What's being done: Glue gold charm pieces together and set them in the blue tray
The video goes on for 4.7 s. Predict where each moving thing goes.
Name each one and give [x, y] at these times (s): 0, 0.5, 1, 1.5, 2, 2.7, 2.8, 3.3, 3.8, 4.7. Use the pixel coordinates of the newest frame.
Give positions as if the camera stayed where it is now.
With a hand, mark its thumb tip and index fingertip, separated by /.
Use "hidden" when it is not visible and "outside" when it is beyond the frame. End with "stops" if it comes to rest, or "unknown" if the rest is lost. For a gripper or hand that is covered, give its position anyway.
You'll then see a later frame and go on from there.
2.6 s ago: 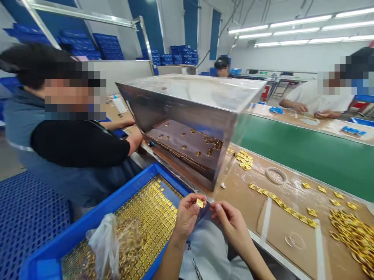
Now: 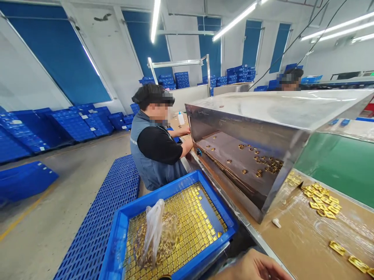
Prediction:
gold square charm with ring: hidden hidden [302, 277] outside outside outside outside outside outside outside

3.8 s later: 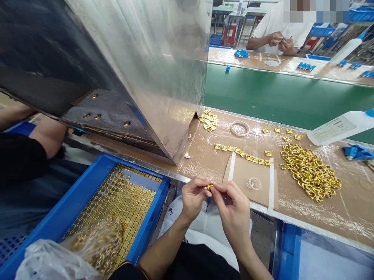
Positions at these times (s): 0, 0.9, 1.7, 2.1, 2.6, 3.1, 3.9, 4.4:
left hand: [213, 192]/[211, 186] [202, 188]/[206, 184] [203, 187]/[205, 194] [205, 184]/[209, 191] [204, 184]/[206, 192] [205, 182]/[209, 188] [206, 176]/[208, 186] [207, 183]/[209, 191]
right hand: [212, 187]/[208, 190] [209, 192]/[204, 190] [207, 193]/[204, 192] [211, 192]/[206, 193] [209, 193]/[205, 196] [211, 189]/[206, 195] stops

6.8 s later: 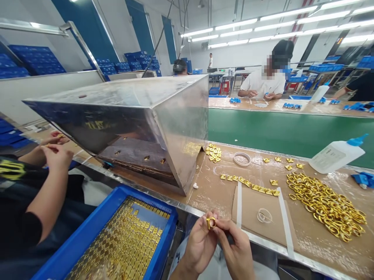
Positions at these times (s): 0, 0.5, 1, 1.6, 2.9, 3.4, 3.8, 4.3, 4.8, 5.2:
gold square charm with ring: [210, 223] [198, 238] [194, 256] [199, 253] [203, 235] [205, 233] [207, 235] [216, 279] outside outside
left hand: [209, 218]/[212, 225] [195, 231]/[201, 239] [194, 247]/[198, 258] [198, 243]/[202, 256] [202, 226]/[207, 237] [202, 224]/[208, 237] [204, 226]/[209, 244] outside outside outside
right hand: [215, 227]/[212, 228] [204, 238]/[201, 238] [202, 256]/[200, 252] [205, 254]/[205, 252] [209, 238]/[206, 239] [211, 237]/[207, 239] [211, 239]/[210, 238] outside/[208, 278] outside outside

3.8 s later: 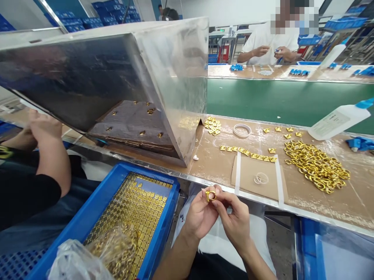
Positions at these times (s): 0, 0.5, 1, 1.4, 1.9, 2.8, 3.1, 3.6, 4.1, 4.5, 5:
gold square charm with ring: [210, 196] [220, 228] [222, 248] [218, 239] [226, 233] [219, 225] [214, 224] [212, 215] [215, 208] [213, 210] [219, 199]
left hand: [208, 189]/[212, 203] [218, 230]/[223, 232] [222, 255]/[220, 250] [219, 242]/[219, 239] [223, 228]/[224, 238] [221, 228]/[218, 231] [216, 227]/[213, 227] [202, 227]/[212, 207] [219, 218]/[217, 201] [214, 217]/[216, 201] [216, 220]/[216, 205]
right hand: [214, 199]/[212, 199] [220, 234]/[213, 228] [218, 260]/[213, 245] [220, 250]/[212, 244] [231, 245]/[221, 235] [222, 236]/[215, 231] [214, 236]/[208, 226] [209, 224]/[209, 212] [218, 209]/[213, 202] [216, 211]/[213, 204] [217, 203]/[218, 195]

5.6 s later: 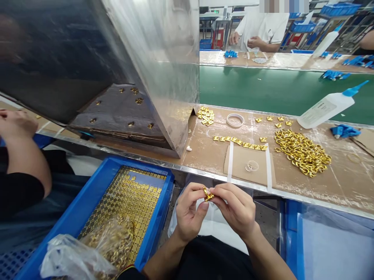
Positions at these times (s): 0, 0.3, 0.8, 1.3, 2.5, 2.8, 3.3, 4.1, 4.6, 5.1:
gold square charm with ring: [208, 194] [210, 196] [213, 194] [218, 200] [231, 192] [228, 196] [224, 198] [226, 205] [215, 202] [216, 204]
left hand: [207, 203]/[211, 194] [208, 203]/[212, 197] [209, 200]/[214, 195] [217, 207]/[214, 187] [224, 192]/[229, 192] [220, 195]/[225, 196] [220, 195]/[222, 198] [223, 202]/[223, 207] [210, 198]/[212, 199] [213, 200]/[213, 200]
right hand: [212, 196]/[207, 193] [213, 195]/[208, 195] [214, 191]/[211, 193] [222, 198]/[216, 201] [230, 192]/[227, 193] [235, 194]/[226, 198] [227, 196]/[223, 192] [227, 208]/[229, 201] [218, 208]/[211, 201] [219, 209]/[212, 205]

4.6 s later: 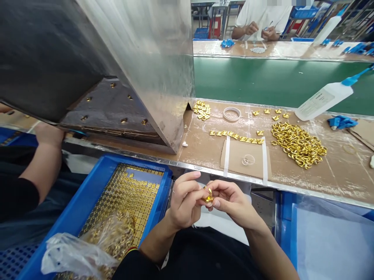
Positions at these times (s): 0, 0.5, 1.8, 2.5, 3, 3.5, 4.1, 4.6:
gold square charm with ring: [209, 197] [210, 199] [239, 137] [251, 131] stops
gold square charm: hidden hidden hidden hidden [128, 175] [163, 172] [232, 167] [238, 167]
left hand: [204, 194]/[207, 194] [207, 195]/[207, 195] [243, 141]/[245, 137] [192, 178]/[196, 172] [134, 176]/[130, 174] unknown
right hand: [211, 204]/[205, 196] [213, 204]/[206, 200] [277, 166]/[263, 160] unknown

